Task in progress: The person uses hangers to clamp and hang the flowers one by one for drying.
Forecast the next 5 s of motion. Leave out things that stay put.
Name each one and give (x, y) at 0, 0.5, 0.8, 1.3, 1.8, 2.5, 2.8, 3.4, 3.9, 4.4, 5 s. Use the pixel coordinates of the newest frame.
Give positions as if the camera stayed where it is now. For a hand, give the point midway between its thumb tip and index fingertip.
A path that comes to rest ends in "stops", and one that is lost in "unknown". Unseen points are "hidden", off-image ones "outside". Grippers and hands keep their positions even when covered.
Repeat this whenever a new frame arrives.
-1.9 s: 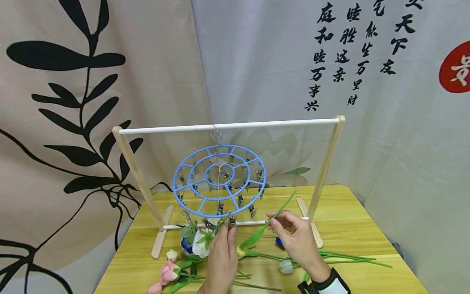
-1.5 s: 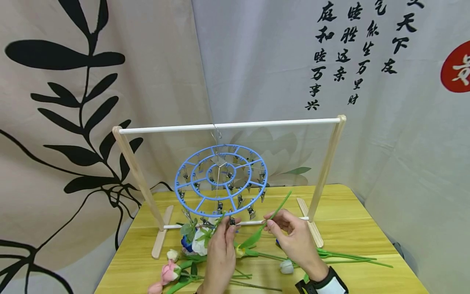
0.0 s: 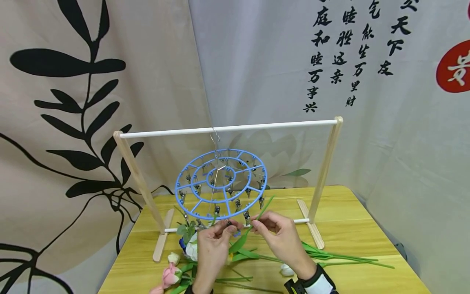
yellow tulip: (250, 228) (245, 228) (244, 228) (242, 230) (242, 228) (242, 229) (242, 230) (234, 234) (219, 234) (206, 230) (196, 223)
left hand: (236, 223) (238, 223) (238, 222) (236, 223) (234, 223) (231, 222) (233, 221) (230, 225) (219, 225) (208, 223) (197, 215)
right hand: (249, 223) (244, 225) (244, 224) (242, 226) (242, 226) (242, 226) (242, 227) (261, 232) (279, 237) (288, 240) (302, 245)

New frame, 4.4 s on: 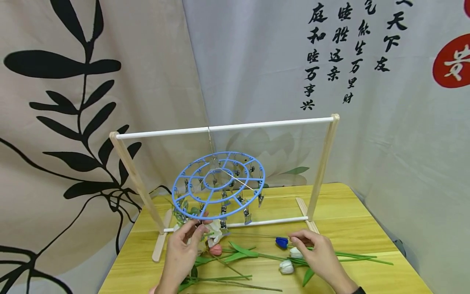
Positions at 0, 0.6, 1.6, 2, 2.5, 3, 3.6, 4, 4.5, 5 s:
yellow tulip: (203, 229) (193, 222) (191, 219) (190, 219) (190, 219) hidden hidden hidden hidden hidden
blue tulip: (308, 249) (308, 249) (308, 249) (308, 249) (308, 249) (308, 242) (294, 233) (276, 225) (252, 237) (242, 242)
left hand: (205, 223) (195, 215) (189, 215) (184, 223) (204, 243) (229, 254) (239, 257) (252, 254) (267, 254) (260, 255)
right hand: (286, 238) (300, 243) (314, 249) (320, 251) (319, 252) (320, 252) (312, 246) (299, 242) (275, 250) (273, 250)

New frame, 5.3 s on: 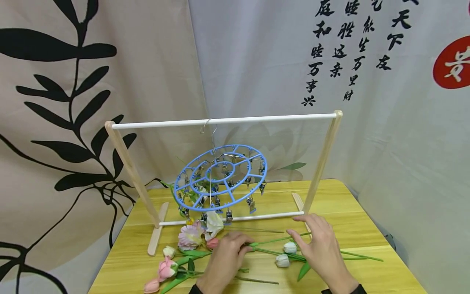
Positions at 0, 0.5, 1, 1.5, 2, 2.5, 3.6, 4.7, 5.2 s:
blue tulip: (259, 243) (260, 239) (260, 237) (259, 235) (252, 238) (239, 234) (228, 227) (226, 223) (225, 224)
left hand: (251, 245) (251, 243) (240, 240) (196, 223) (198, 214) (208, 217) (215, 217) stops
right hand: (286, 226) (271, 231) (266, 232) (264, 228) (254, 230) (241, 228) (227, 226) (227, 221) (225, 221)

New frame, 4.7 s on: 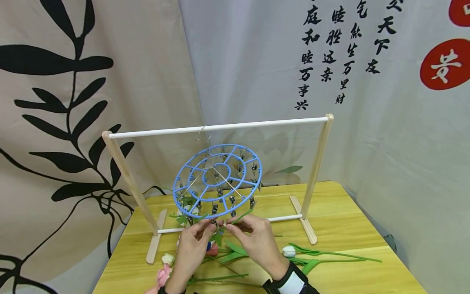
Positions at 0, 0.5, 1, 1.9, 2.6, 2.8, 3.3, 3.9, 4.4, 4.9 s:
blue tulip: (222, 228) (222, 229) (222, 229) (219, 232) (201, 229) (197, 228) stops
white tulip: (327, 252) (327, 252) (327, 252) (327, 252) (327, 252) (327, 252) (327, 252) (321, 252) (316, 245) (291, 243)
left hand: (214, 222) (212, 224) (210, 223) (211, 223) (196, 218) (193, 217) (183, 215) (184, 242) (215, 258) (239, 257)
right hand: (224, 225) (222, 226) (222, 227) (223, 230) (251, 240) (266, 240) (303, 240) (317, 253) (311, 245) (284, 242)

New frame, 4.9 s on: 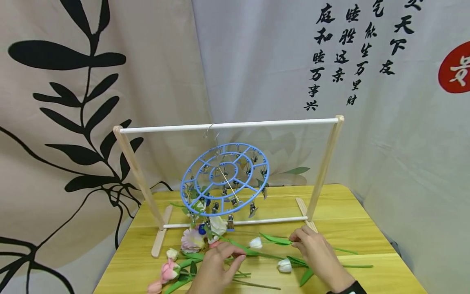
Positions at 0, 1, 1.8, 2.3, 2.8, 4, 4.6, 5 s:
white tulip: (295, 243) (256, 248) (243, 233) (247, 229) (248, 231) (242, 234) (227, 246) (226, 243)
left hand: (243, 256) (252, 255) (241, 242) (242, 243) (224, 232) (225, 216) (228, 222) (227, 221)
right hand: (288, 244) (255, 249) (260, 240) (258, 230) (257, 230) (243, 221) stops

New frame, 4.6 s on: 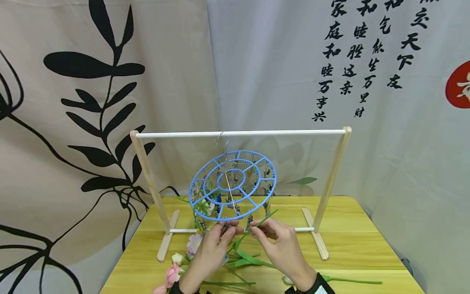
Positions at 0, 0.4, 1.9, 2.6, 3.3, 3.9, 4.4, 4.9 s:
white tulip: (248, 230) (246, 231) (242, 224) (233, 228) (204, 224) (194, 219) (202, 225) (202, 225)
white tulip: (329, 278) (329, 278) (329, 278) (329, 278) (329, 278) (329, 278) (325, 272) (323, 256)
left hand: (235, 227) (234, 226) (236, 222) (228, 225) (213, 218) (199, 222) (197, 238) (228, 256)
right hand: (249, 228) (248, 227) (245, 226) (243, 233) (273, 247) (315, 265) (322, 276) (319, 260)

